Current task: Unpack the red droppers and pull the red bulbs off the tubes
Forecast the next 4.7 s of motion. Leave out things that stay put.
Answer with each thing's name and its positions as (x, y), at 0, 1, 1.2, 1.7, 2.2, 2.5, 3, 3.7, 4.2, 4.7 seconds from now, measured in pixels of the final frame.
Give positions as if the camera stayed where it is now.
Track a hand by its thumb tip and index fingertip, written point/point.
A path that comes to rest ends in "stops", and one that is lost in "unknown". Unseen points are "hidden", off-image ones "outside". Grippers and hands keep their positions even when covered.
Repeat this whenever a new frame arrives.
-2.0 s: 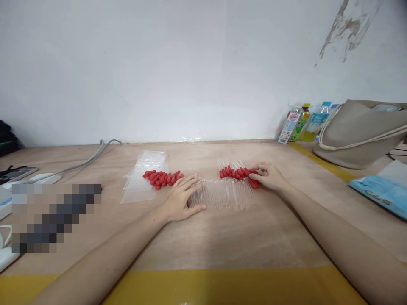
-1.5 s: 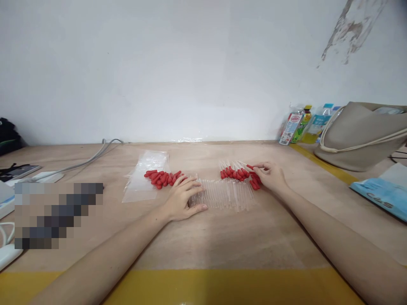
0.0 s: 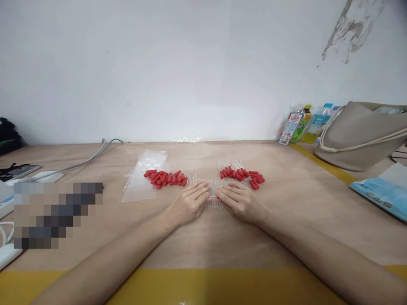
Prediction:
clear dropper tube: (213, 197) (206, 177) (204, 181) hidden hidden hidden hidden hidden hidden hidden
red dropper bulb: hidden hidden hidden hidden (242, 170) (242, 166) (244, 164) (218, 191) (216, 196) (238, 183)
clear dropper tube: hidden hidden hidden hidden hidden (233, 163) (233, 160) (208, 192) (212, 196) (214, 198)
left hand: (209, 199)/(213, 196) (198, 185)/(205, 179) (200, 188)/(205, 190) (210, 198)/(209, 197) (218, 208)/(218, 190) (247, 218)/(243, 185) (249, 204)/(232, 171) (208, 193)/(210, 190) (207, 198)/(214, 196) (209, 202)/(212, 200)
right hand: (223, 198)/(215, 197) (258, 167)/(256, 165) (257, 170)/(257, 169) (250, 169)/(249, 169) (240, 172)/(239, 171) (245, 168)/(242, 166) (249, 166)/(245, 163) (224, 194)/(218, 188) (218, 199)/(213, 196) (228, 201)/(215, 200)

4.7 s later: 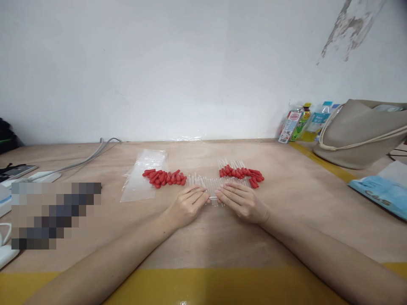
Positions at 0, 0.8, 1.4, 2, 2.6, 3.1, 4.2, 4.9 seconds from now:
red dropper bulb: (237, 182) (264, 166) hidden hidden hidden hidden hidden hidden
clear dropper tube: (212, 197) (213, 180) hidden hidden hidden hidden hidden hidden
red dropper bulb: hidden hidden hidden (254, 172) (247, 162) (219, 187) hidden (256, 167)
clear dropper tube: hidden hidden hidden hidden (237, 155) (208, 187) (216, 196) (210, 181)
left hand: (208, 201)/(211, 199) (209, 183)/(213, 185) (216, 201)/(212, 193) (210, 205)/(213, 193) (207, 194)/(212, 182) (207, 188)/(211, 185) (207, 197)/(212, 195) (207, 186)/(211, 188)
right hand: (227, 200)/(214, 199) (257, 167)/(260, 168) (255, 176)/(258, 176) (249, 175)/(248, 171) (251, 166)/(248, 163) (227, 191)/(221, 186) (235, 196)/(223, 193) (258, 169)/(258, 168)

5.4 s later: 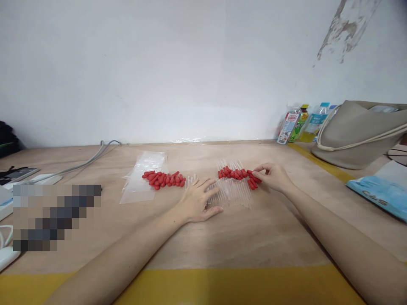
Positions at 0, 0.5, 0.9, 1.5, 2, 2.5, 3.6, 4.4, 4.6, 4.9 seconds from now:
red dropper bulb: hidden hidden hidden (244, 174) (240, 169) (220, 183) hidden hidden (223, 197) (224, 198)
clear dropper tube: hidden hidden hidden hidden (230, 166) (209, 181) (215, 197) stops
left hand: (222, 210)/(220, 189) (229, 212)/(225, 187) (261, 208)/(235, 173) (235, 212)/(228, 182) (225, 205)/(220, 182) (207, 183)/(210, 174) (211, 200)/(216, 200) stops
right hand: (254, 172)/(255, 173) (243, 175)/(244, 172) (238, 178)/(237, 172) (239, 176)/(236, 172) (240, 170)/(237, 169) (229, 185)/(224, 182) (227, 200)/(216, 198) (229, 198)/(221, 195) (230, 198)/(221, 194) (232, 199)/(222, 197)

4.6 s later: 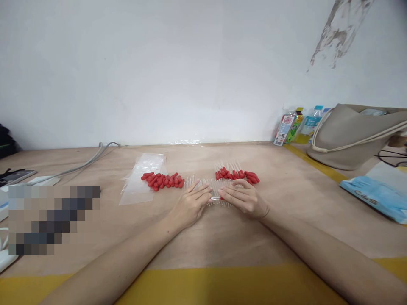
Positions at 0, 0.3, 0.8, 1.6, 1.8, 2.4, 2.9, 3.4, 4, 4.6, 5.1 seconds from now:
red dropper bulb: (221, 197) (222, 199) (255, 166) hidden hidden hidden hidden hidden hidden hidden hidden
clear dropper tube: (214, 197) (215, 199) (202, 174) hidden hidden hidden hidden hidden hidden hidden hidden
red dropper bulb: hidden hidden hidden hidden hidden hidden (239, 169) (234, 168) (216, 194) hidden hidden
clear dropper tube: hidden hidden hidden hidden hidden hidden (230, 165) (225, 162) (204, 193) (211, 204) (211, 205)
left hand: (209, 200)/(214, 197) (209, 201)/(213, 199) (199, 184)/(204, 175) (221, 206)/(217, 192) (216, 205)/(214, 190) (216, 209)/(209, 181) (203, 214)/(198, 173) (195, 211)/(198, 170) (201, 196)/(205, 192) (205, 208)/(210, 206) (203, 206)/(209, 204)
right hand: (227, 198)/(219, 195) (230, 199)/(221, 198) (247, 168)/(248, 165) (249, 179)/(252, 179) (248, 182)/(252, 183) (229, 178)/(231, 175) (234, 169)/(234, 172) (236, 171)/(236, 172) (221, 199)/(216, 192) (217, 207)/(212, 202) (226, 204)/(216, 201)

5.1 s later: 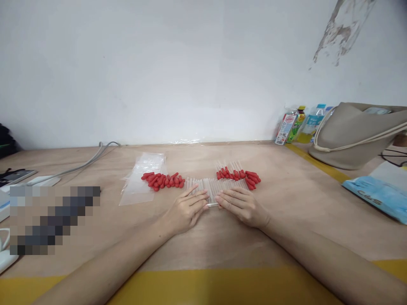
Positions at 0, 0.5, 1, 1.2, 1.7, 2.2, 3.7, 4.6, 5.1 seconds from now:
clear dropper tube: (212, 205) (207, 179) (215, 184) hidden hidden hidden hidden hidden hidden
red dropper bulb: hidden hidden hidden hidden hidden hidden (218, 202) (236, 185) (246, 177)
left hand: (204, 207)/(210, 204) (207, 185)/(210, 183) (222, 197)/(219, 198) (229, 205)/(221, 196) (221, 208)/(219, 191) (217, 205)/(216, 190) (215, 204)/(218, 203) (213, 207)/(217, 206) (207, 197)/(211, 194)
right hand: (227, 205)/(216, 201) (252, 162)/(253, 159) (248, 169)/(251, 171) (249, 166)/(252, 172) (238, 165)/(241, 168) (227, 169)/(229, 175) (223, 207)/(217, 202) (233, 209)/(222, 208) (249, 179)/(245, 175)

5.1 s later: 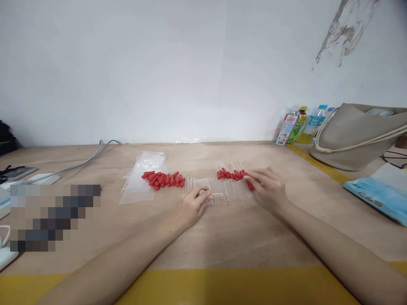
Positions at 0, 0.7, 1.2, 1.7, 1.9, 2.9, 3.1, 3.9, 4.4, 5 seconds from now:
red dropper bulb: (247, 177) (261, 168) hidden hidden hidden hidden hidden hidden hidden hidden
clear dropper tube: (216, 195) (218, 182) hidden hidden hidden hidden hidden hidden hidden hidden
red dropper bulb: hidden hidden hidden hidden hidden (223, 201) (221, 204) (225, 210) (239, 200) (260, 161)
clear dropper tube: hidden hidden hidden hidden hidden (218, 201) (217, 204) (220, 209) (212, 199) (218, 180)
left hand: (208, 197)/(211, 193) (214, 190)/(218, 193) (224, 202)/(222, 194) (216, 207)/(210, 181) (215, 206)/(208, 181) (216, 202)/(220, 201) (216, 205)/(220, 205) (214, 210)/(219, 211) (206, 204)/(213, 200) (212, 187)/(218, 189)
right hand: (250, 179)/(246, 175) (258, 167)/(258, 167) (262, 165)/(262, 167) (235, 171)/(241, 174) (233, 170)/(240, 174) (223, 204)/(220, 199) (224, 207)/(220, 202) (231, 212)/(221, 206) (241, 201)/(233, 194) (259, 161)/(261, 162)

